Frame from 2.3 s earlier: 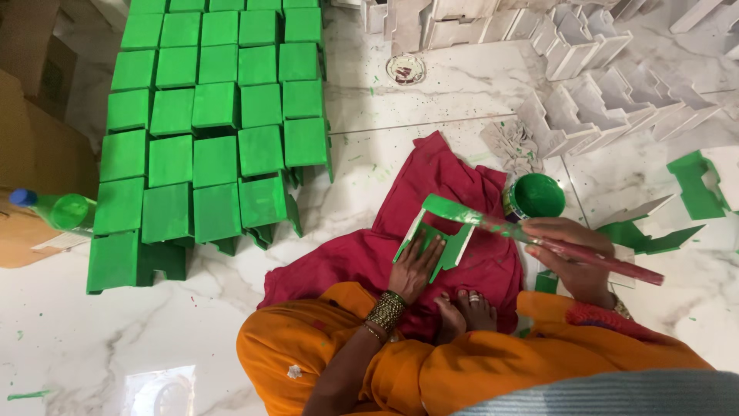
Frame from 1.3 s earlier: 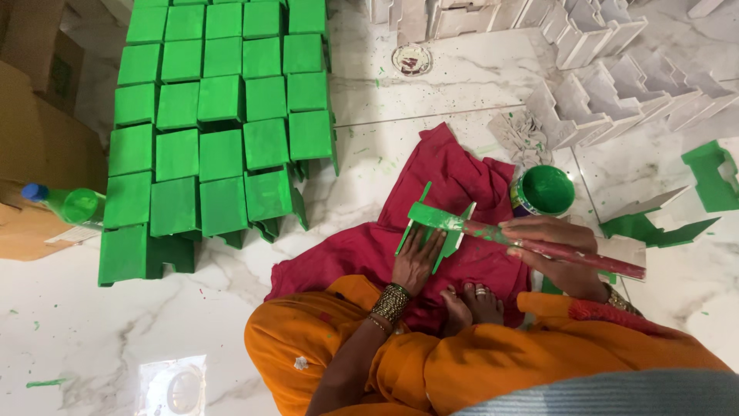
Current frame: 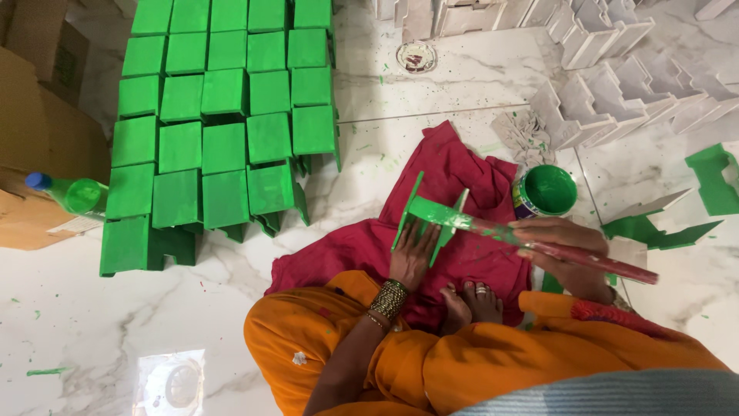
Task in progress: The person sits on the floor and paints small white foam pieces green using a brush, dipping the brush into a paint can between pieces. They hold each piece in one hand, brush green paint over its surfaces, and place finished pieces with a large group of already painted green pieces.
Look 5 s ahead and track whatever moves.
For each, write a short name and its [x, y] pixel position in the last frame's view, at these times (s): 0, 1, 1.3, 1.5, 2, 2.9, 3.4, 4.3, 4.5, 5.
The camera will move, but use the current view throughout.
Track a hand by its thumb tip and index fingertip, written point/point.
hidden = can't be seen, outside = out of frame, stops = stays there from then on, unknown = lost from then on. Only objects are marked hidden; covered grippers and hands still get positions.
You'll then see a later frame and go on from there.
red-handled paintbrush: [529, 242] [556, 245] [570, 251] [564, 249] [589, 240] [587, 237] [583, 233] [574, 222] [594, 224] [587, 228]
U-shaped foam piece, partly green: [430, 220] [411, 214] [408, 213] [410, 212] [412, 212] [424, 217] stops
left hand: [429, 247]/[439, 222] [417, 241]/[426, 211] [415, 241]/[425, 211] [417, 241]/[426, 211] [418, 242]/[427, 212] [425, 247]/[433, 218] stops
right hand: [523, 254]/[523, 231] [545, 257]/[547, 235] [555, 259]/[555, 237] [553, 259]/[551, 237] [576, 244]/[578, 229] [563, 232]/[577, 228] [559, 228]/[566, 220] [553, 222]/[554, 210] [568, 221]/[570, 208] [553, 227]/[557, 210]

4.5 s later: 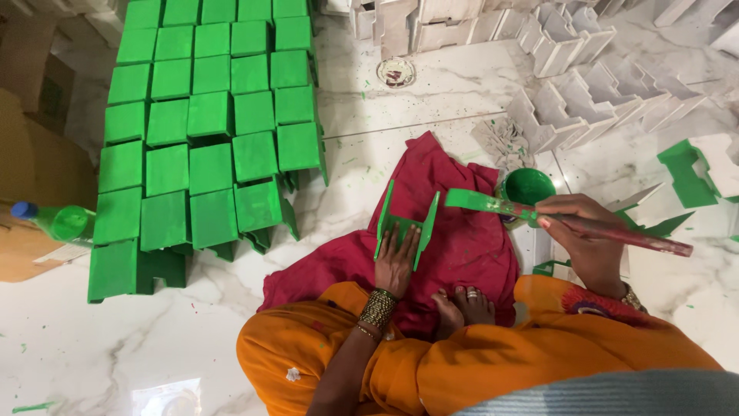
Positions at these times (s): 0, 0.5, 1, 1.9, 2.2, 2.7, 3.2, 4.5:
red-handled paintbrush: [566, 222] [560, 226] [520, 249] [520, 250] [534, 241] [527, 245] [534, 245] [537, 275]
right hand: [542, 221]/[543, 209] [529, 228]/[531, 211] [512, 257]/[498, 250] [513, 256]/[499, 249] [526, 245]/[511, 240] [521, 251]/[505, 246] [527, 250]/[510, 246] [544, 287]/[515, 276]

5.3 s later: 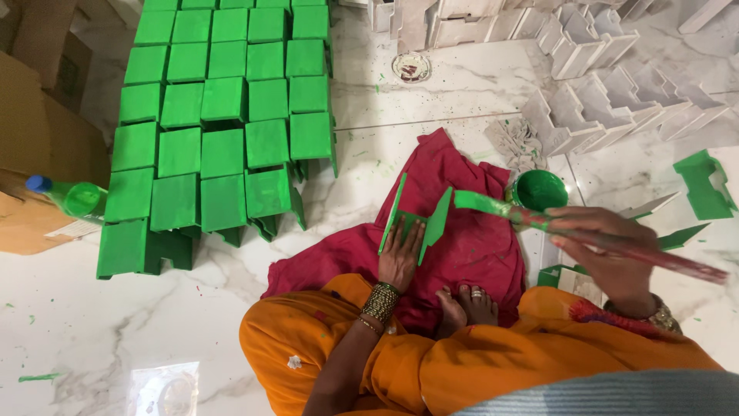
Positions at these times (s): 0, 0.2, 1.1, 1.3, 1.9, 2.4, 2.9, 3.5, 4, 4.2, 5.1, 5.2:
red-handled paintbrush: [585, 235] [580, 234] [609, 186] [618, 202] [551, 217] [617, 225] [588, 251] [625, 235] [635, 244] [596, 238] [542, 239] [540, 235]
U-shaped foam piece, partly green: [415, 222] [423, 227] [404, 222] [390, 215] [393, 225] [389, 221] [392, 220] stops
left hand: [415, 249]/[422, 220] [425, 251]/[433, 225] [414, 259]/[419, 246] [401, 264]/[404, 241] [414, 268]/[413, 260] [410, 265]/[410, 261] [410, 265]/[410, 255] [412, 270]/[417, 253] stops
right hand: [554, 240]/[557, 223] [555, 238]/[560, 222] [584, 188]/[596, 177] [591, 197]/[599, 189] [531, 221]/[532, 211] [606, 232]/[613, 220] [574, 257]/[580, 243] [619, 240]/[629, 232] [641, 247]/[644, 239] [600, 240]/[607, 232] [537, 249]/[549, 229] [532, 245]/[546, 225]

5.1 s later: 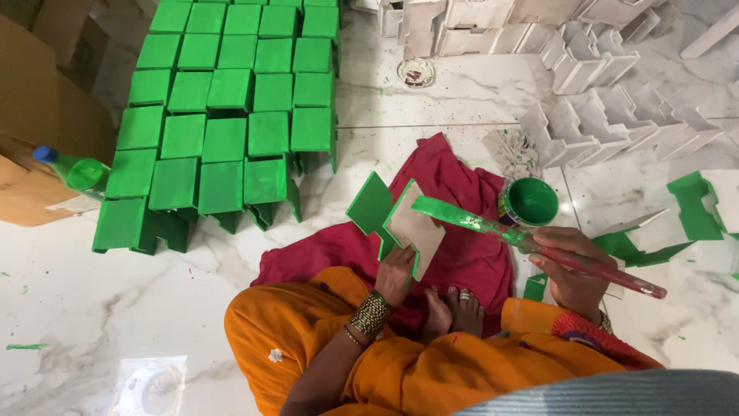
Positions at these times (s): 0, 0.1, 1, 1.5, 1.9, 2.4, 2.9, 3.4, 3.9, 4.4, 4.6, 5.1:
red-handled paintbrush: [537, 247] [535, 243] [526, 241] [539, 262] [533, 263] [537, 269] [514, 265] [511, 260] [504, 256] [522, 244] [486, 258] [481, 269]
left hand: [412, 271]/[416, 255] [411, 272]/[416, 256] [414, 277]/[415, 267] [411, 278]/[410, 269] [412, 279]/[410, 270] [411, 280]/[411, 268] [415, 281]/[421, 268] [417, 280]/[420, 269] [414, 276]/[421, 260] stops
right hand: [532, 256]/[545, 237] [528, 253]/[542, 233] [513, 252]/[528, 231] [523, 269]/[532, 249] [514, 265]/[525, 246] [517, 268]/[523, 251] [498, 270]/[504, 253] [496, 265]/[502, 250] [490, 264]/[494, 248] [516, 264]/[524, 251] [482, 270]/[483, 261] [477, 282]/[471, 268]

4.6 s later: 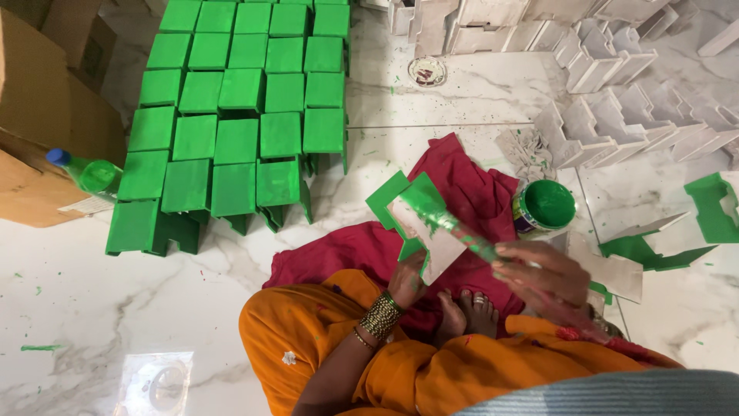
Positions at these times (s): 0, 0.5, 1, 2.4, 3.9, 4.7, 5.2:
red-handled paintbrush: [505, 263] [499, 275] [491, 275] [498, 273] [501, 263] [521, 269] [518, 259]
right hand: [499, 275]/[501, 267] [494, 287]/[489, 273] [488, 283]/[485, 271] [493, 283]/[492, 270] [497, 276]/[494, 257] [513, 284]/[507, 265] [505, 271]/[499, 254]

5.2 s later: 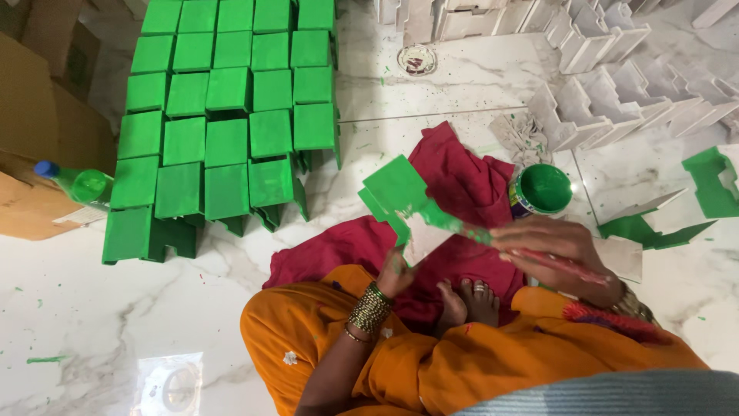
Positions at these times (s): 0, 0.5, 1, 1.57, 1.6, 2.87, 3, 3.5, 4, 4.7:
red-handled paintbrush: [514, 247] [506, 245] [544, 231] [516, 217] [521, 214] [472, 244] [479, 248] [479, 248] [489, 252] [483, 238]
right hand: [502, 260]/[495, 243] [497, 259]/[489, 243] [529, 233]/[536, 223] [534, 205]/[535, 204] [538, 203]/[538, 204] [468, 256]/[467, 239] [472, 260]/[472, 241] [473, 260]/[470, 244] [484, 260]/[483, 248] [474, 249]/[481, 232]

